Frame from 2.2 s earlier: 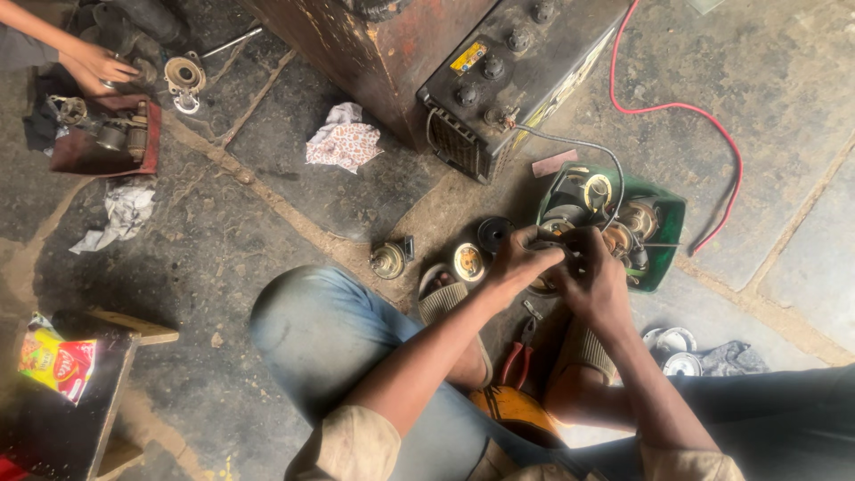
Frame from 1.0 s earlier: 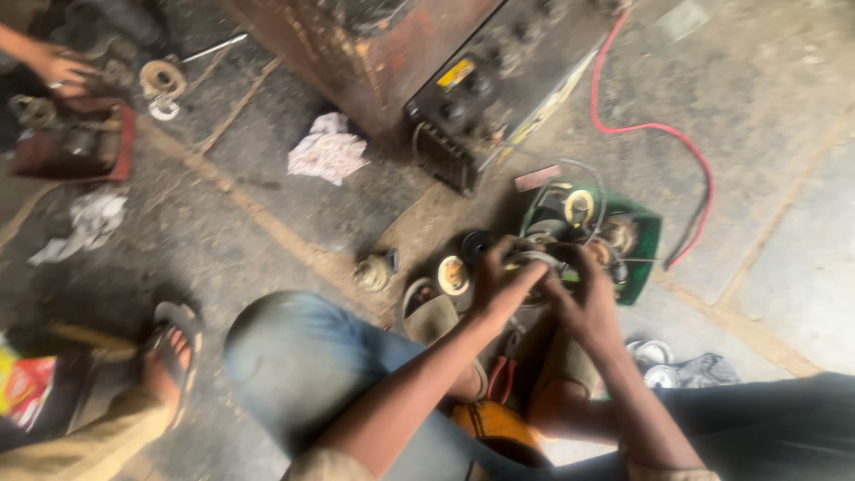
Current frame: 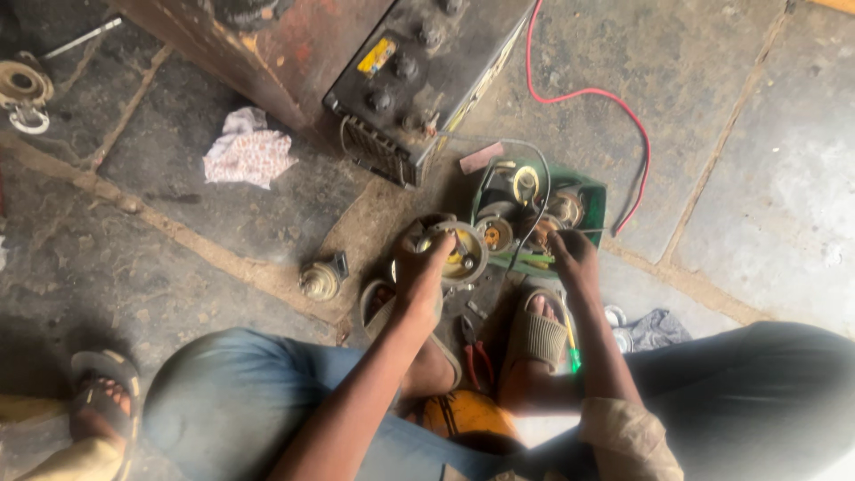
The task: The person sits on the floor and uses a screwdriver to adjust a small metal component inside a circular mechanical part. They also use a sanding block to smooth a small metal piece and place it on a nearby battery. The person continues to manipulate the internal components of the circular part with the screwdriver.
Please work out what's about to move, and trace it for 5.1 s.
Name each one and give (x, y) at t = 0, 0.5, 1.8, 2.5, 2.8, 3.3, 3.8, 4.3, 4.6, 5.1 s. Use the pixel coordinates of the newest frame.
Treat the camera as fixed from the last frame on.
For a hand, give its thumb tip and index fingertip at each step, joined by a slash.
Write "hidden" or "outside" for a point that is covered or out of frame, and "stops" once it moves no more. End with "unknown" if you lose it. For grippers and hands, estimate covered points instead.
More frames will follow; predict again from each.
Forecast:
round metal housing with yellow interior: (453, 253) (452, 263) (429, 242) (427, 240) (430, 242) (456, 253) (456, 209) (461, 230) (460, 221) (445, 180)
small flat metal piece: hidden hidden hidden (534, 267) (542, 298) (548, 285) (536, 199) hidden hidden hidden
left hand: (450, 238)/(447, 223) (449, 246)/(446, 231) (425, 224)/(421, 217) (426, 220)/(423, 213) (433, 225)/(429, 217) (470, 246)/(467, 230) (471, 211)/(469, 183) (469, 244)/(470, 212) (465, 239)/(462, 206) (451, 189)/(440, 123)
right hand: (551, 233)/(549, 239) (533, 236)/(526, 233) (469, 307)/(477, 301) (550, 267)/(542, 249) (552, 305)/(558, 285) (558, 295)/(565, 276) (537, 213)/(544, 190) (458, 163)/(460, 150) (459, 163)/(463, 158) (509, 119)/(494, 138)

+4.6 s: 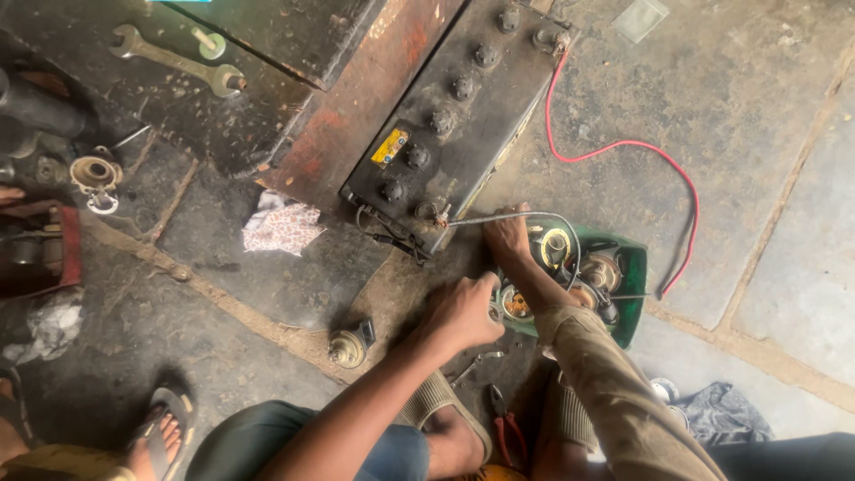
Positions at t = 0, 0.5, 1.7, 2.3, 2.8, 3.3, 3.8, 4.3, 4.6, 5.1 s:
round metal housing with yellow interior: (489, 302) (472, 262) hidden hidden hidden hidden hidden hidden hidden hidden
reddish sanding block: (514, 211) (519, 231) (480, 160) stops
small flat metal piece: hidden hidden (509, 148) (491, 158) (487, 154) (473, 171) (478, 163) (481, 160) (469, 173) (470, 171)
left hand: (494, 323)/(492, 285) (478, 272)/(465, 204) (474, 246)/(465, 175) (470, 244)/(463, 174) (467, 249)/(460, 177) (470, 248)/(465, 177) stops
right hand: (491, 227)/(495, 221) (535, 203)/(521, 219) (512, 162)/(504, 145) (499, 169)/(487, 160) (503, 166)/(495, 157) (492, 185)/(483, 179) (503, 187)/(486, 170) (504, 177)/(493, 168) (498, 188)/(486, 173) (497, 186)/(486, 176)

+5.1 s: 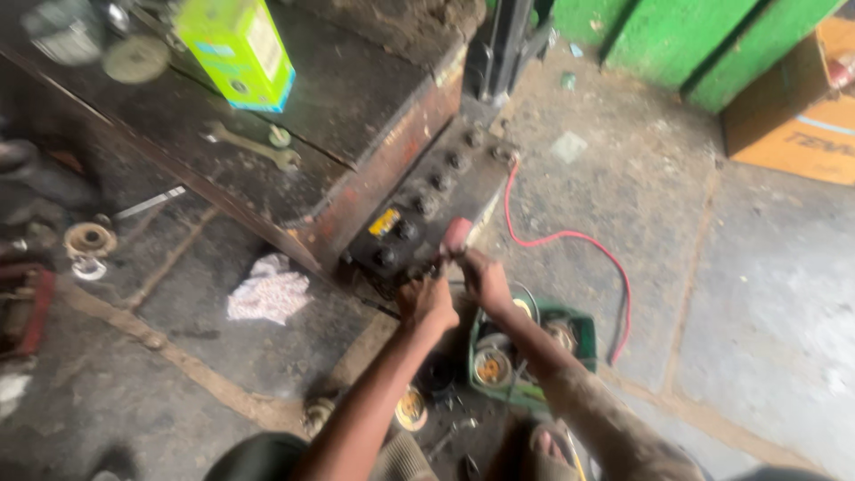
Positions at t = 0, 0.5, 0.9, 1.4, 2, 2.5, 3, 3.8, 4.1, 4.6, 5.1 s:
small flat metal piece: (445, 251) (447, 256) (450, 248) (453, 248) (449, 247) (449, 256) (447, 255) (465, 247) (470, 239) stops
right hand: (467, 265)/(458, 256) (468, 276)/(452, 255) (466, 260)/(463, 256) (472, 274)/(460, 253) (469, 264)/(459, 250) (471, 274)/(455, 254) (465, 271)/(453, 256) (476, 266)/(462, 251) (485, 253)/(471, 234) (479, 261)/(465, 240) (491, 247)/(480, 232)

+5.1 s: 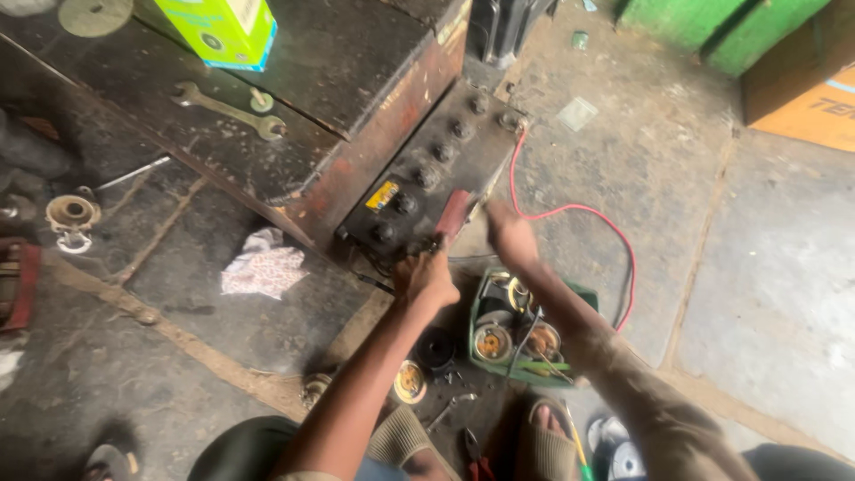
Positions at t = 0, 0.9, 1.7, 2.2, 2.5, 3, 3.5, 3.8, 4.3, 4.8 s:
small flat metal piece: (476, 210) (453, 220) (457, 218) (460, 222) (445, 230) (453, 224) (455, 223) (468, 225) (485, 313) (479, 292)
right hand: (493, 220)/(483, 204) (466, 230)/(462, 225) (474, 229)/(470, 226) (473, 227)/(467, 224) (463, 238)/(458, 232) (473, 234)/(466, 229) (476, 234)/(464, 221) (477, 236)/(472, 225) (507, 302)/(522, 324) (503, 294)/(511, 297)

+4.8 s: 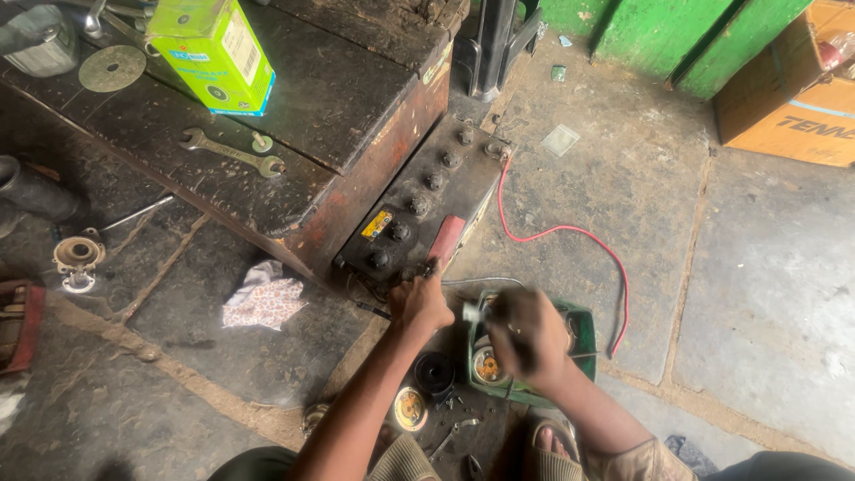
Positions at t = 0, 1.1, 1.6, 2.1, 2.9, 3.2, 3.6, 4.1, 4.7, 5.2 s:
small flat metal piece: (473, 313) (463, 245) (462, 234) (454, 233) (457, 248) (453, 244) hidden hidden hidden hidden
right hand: (496, 314)/(503, 316) (470, 251)/(466, 244) (473, 252)/(455, 239) (461, 258)/(467, 247) (467, 264)/(456, 249) (468, 261)/(452, 244) (468, 285)/(461, 252) (477, 266)/(462, 244) (472, 274)/(460, 251) (470, 269)/(460, 242)

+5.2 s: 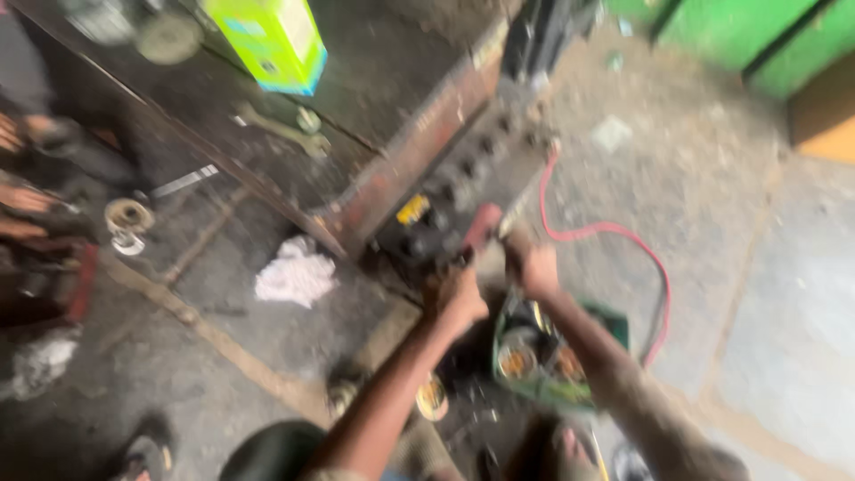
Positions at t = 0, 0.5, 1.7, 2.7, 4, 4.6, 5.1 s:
round metal housing with yellow interior: hidden hidden (460, 321) (477, 394) (510, 410) stops
reddish sanding block: (481, 227) (481, 229) (479, 230) (489, 252) stops
small flat metal piece: hidden hidden hidden hidden (536, 410) (533, 411) (522, 399)
left hand: (476, 304)/(469, 241) (476, 306)/(472, 254) (478, 309)/(469, 275) (473, 378)/(475, 358) (521, 408)/(511, 387) (520, 406)/(490, 381) (515, 403)/(496, 379)
right hand: (503, 261)/(495, 233) (507, 253)/(496, 241) (496, 272)/(486, 256) outside (544, 419)/(545, 409) (541, 422)/(538, 409) (536, 417)/(530, 405)

